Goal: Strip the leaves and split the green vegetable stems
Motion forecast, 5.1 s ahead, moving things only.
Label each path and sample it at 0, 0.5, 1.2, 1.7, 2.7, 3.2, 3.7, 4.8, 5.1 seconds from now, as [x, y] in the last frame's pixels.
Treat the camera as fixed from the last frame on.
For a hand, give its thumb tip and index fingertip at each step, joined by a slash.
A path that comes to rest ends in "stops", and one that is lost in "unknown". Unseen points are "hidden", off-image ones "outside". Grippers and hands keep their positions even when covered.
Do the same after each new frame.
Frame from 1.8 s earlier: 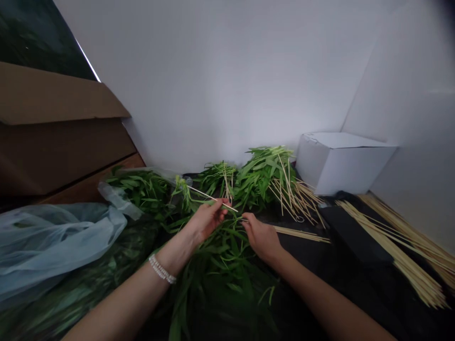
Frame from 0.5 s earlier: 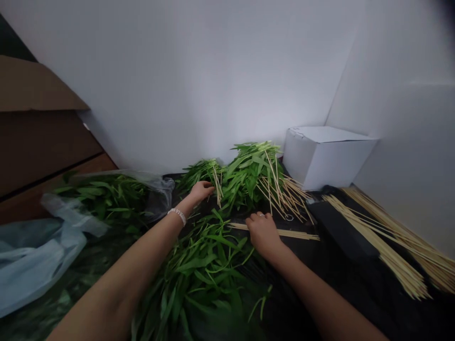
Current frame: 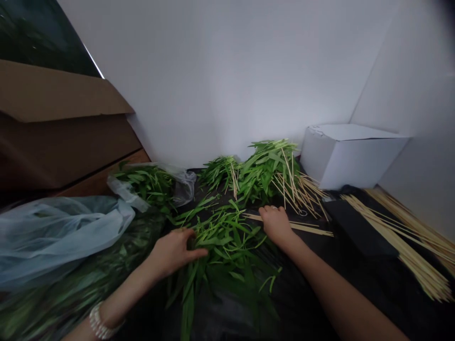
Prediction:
thin bamboo skewer: hidden hidden hidden hidden [287, 219] [281, 221] [261, 219] [265, 224] [264, 224]
leafy green sprig: hidden hidden hidden hidden [212, 209] [202, 194] [194, 203] [219, 212] [219, 212]
left hand: [201, 247]/[195, 239] [199, 229]/[205, 208] [222, 232]/[215, 239] [210, 219]/[211, 217] [211, 200]/[212, 200] [208, 191]/[212, 183] [194, 187]/[198, 183] [222, 211]/[224, 209] [222, 211]/[225, 209]
right hand: [267, 218]/[262, 216] [269, 217]/[264, 215] [269, 217]/[264, 215] [269, 217]/[263, 214] [252, 226]/[246, 226] [252, 227]/[246, 228] [254, 215]/[252, 216] [249, 221]/[238, 213] [249, 222]/[238, 214]

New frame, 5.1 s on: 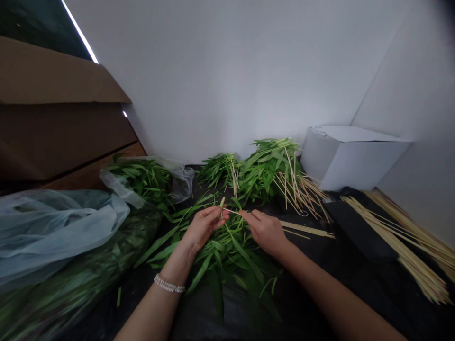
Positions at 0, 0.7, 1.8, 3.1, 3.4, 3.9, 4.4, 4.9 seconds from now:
thin bamboo skewer: [267, 224] [267, 223] [257, 226] [259, 214] [259, 219] [261, 222] stops
leafy green sprig: [220, 210] [222, 211] [230, 219] [250, 214] [238, 216] stops
leafy green sprig: hidden hidden hidden [226, 218] [217, 212] stops
left hand: [223, 209]/[226, 207] [225, 211]/[226, 209] [232, 217]/[234, 218] [228, 218]/[228, 215] [221, 208]/[220, 206] stops
right hand: [251, 221]/[239, 212] [251, 221]/[240, 212] [244, 223]/[238, 220] [256, 215]/[249, 213] [250, 217]/[244, 212] [251, 221]/[241, 214] stops

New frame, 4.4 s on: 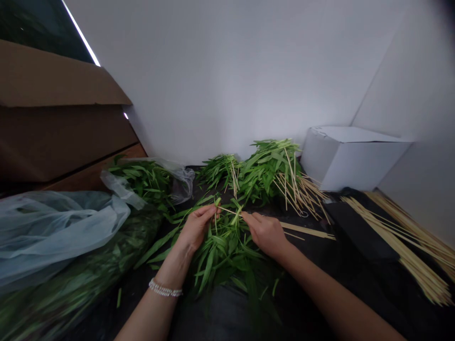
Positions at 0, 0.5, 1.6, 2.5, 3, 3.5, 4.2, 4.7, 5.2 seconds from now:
thin bamboo skewer: [261, 223] [261, 225] [259, 227] [285, 210] [284, 210] [277, 211] [260, 221] stops
leafy green sprig: [237, 217] [237, 219] [236, 220] [276, 202] [278, 203] [270, 204] [239, 218] stops
leafy green sprig: [216, 214] [217, 214] [231, 221] [266, 203] [268, 212] [261, 214] [233, 220] stops
leafy green sprig: hidden hidden hidden hidden hidden [220, 202] [215, 210] stops
left hand: [219, 208]/[219, 206] [220, 210]/[219, 208] [231, 219]/[229, 218] [221, 221]/[221, 224] [239, 237]/[233, 237] [219, 209]/[218, 207] [220, 209]/[211, 196] [223, 211]/[222, 202] [222, 210]/[222, 203]
right hand: [251, 222]/[241, 215] [250, 224]/[241, 217] [247, 226]/[237, 219] [280, 202]/[272, 204] [281, 201]/[272, 201] [274, 205]/[265, 204] [252, 221]/[242, 214] stops

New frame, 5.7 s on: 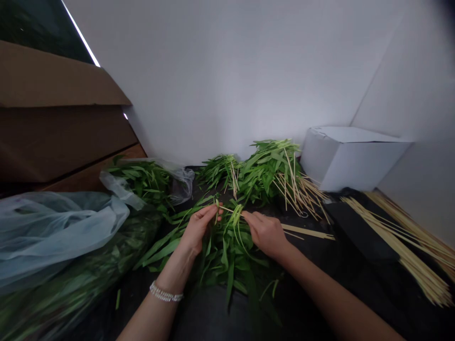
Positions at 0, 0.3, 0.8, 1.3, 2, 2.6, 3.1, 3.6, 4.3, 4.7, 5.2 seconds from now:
thin bamboo skewer: [261, 223] [261, 223] [261, 222] [261, 222] [260, 223] [259, 218] [276, 212] [277, 210] [272, 211] [264, 215] [259, 219]
leafy green sprig: [238, 219] [238, 219] [238, 219] [238, 219] [238, 219] [241, 216] [269, 207] [269, 205] [263, 207] [250, 212] [239, 217]
leafy green sprig: [233, 220] [233, 220] [233, 219] [233, 219] [233, 220] [237, 217] [264, 210] [264, 208] [258, 210] [245, 215] [234, 218]
leafy green sprig: [216, 211] [216, 211] [215, 211] [215, 211] [216, 213] [229, 216] [254, 211] [256, 207] [249, 208] [236, 214] [230, 218]
leafy green sprig: hidden hidden hidden hidden hidden hidden hidden hidden hidden [204, 203] [216, 208]
left hand: [220, 208]/[221, 205] [220, 209]/[221, 206] [219, 208]/[220, 205] [220, 208]/[220, 205] [221, 209]/[220, 208] [217, 204]/[225, 211] [226, 218]/[232, 214] [230, 229]/[227, 233] unknown
right hand: [251, 221]/[241, 213] [250, 221]/[241, 213] [250, 221]/[241, 214] [250, 221]/[241, 214] [251, 223]/[241, 215] [254, 218]/[246, 214] [271, 209]/[265, 205] [273, 206]/[267, 204] [268, 209]/[261, 207] [260, 214]/[251, 211] [253, 219]/[242, 211]

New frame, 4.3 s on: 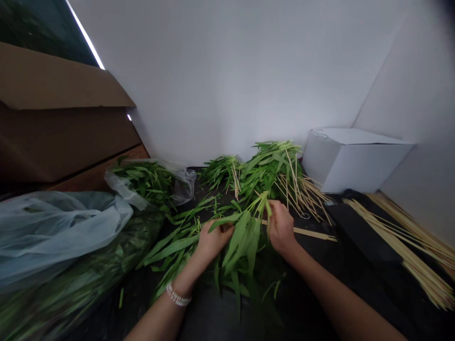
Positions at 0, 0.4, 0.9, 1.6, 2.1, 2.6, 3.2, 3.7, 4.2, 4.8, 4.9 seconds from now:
thin bamboo skewer: [274, 212] [266, 216] [260, 220] [260, 222] [261, 223] [262, 224] [262, 224] [261, 225] [260, 226] [287, 208] [289, 206]
leafy green sprig: [265, 207] [252, 213] [241, 218] [240, 219] [240, 220] [240, 220] [240, 220] [239, 221] [238, 223] [280, 204] [283, 203]
leafy green sprig: [259, 210] [247, 216] [236, 219] [236, 220] [236, 221] [236, 221] [236, 221] [235, 222] [235, 223] [275, 207] [278, 205]
leafy green sprig: [251, 208] [238, 215] [232, 219] [232, 220] [231, 221] [231, 221] [231, 221] [231, 222] [231, 223] [271, 205] [274, 204]
leafy green sprig: hidden [206, 203] [218, 209] [219, 209] [220, 209] [220, 209] [219, 209] [220, 210] [228, 219] [265, 206] [268, 204]
right hand: [270, 210]/[263, 207] [262, 215]/[253, 212] [254, 220]/[244, 212] [254, 221]/[243, 212] [253, 222]/[243, 213] [253, 222]/[242, 214] [253, 223]/[243, 214] [253, 223]/[242, 215] [251, 226]/[240, 217] [279, 205]/[274, 200] [281, 204]/[276, 200]

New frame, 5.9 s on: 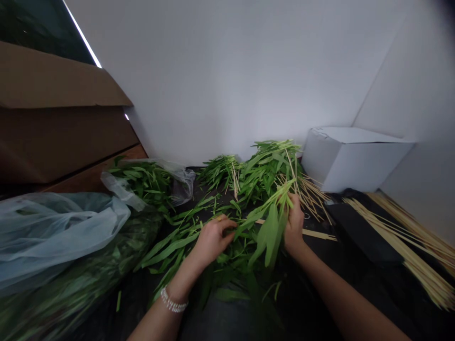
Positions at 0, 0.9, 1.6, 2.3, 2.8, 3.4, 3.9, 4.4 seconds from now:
thin bamboo skewer: [291, 206] [273, 212] [260, 221] [259, 222] stops
leafy green sprig: [285, 201] [262, 206] [241, 219] stops
leafy green sprig: [280, 204] [258, 209] [237, 220] stops
leafy green sprig: [276, 203] [253, 207] [232, 219] stops
leafy green sprig: [271, 202] [249, 206] [229, 218] stops
leafy green sprig: [233, 230] [221, 214] stops
left hand: [235, 233]/[240, 231] [224, 213]/[226, 210] [221, 210]/[222, 208] [222, 211]/[222, 208] [222, 210]/[223, 209] [223, 210]/[222, 210] stops
right hand: [282, 203]/[278, 201] [268, 210]/[260, 208] [255, 222]/[244, 214] [254, 223]/[243, 215] stops

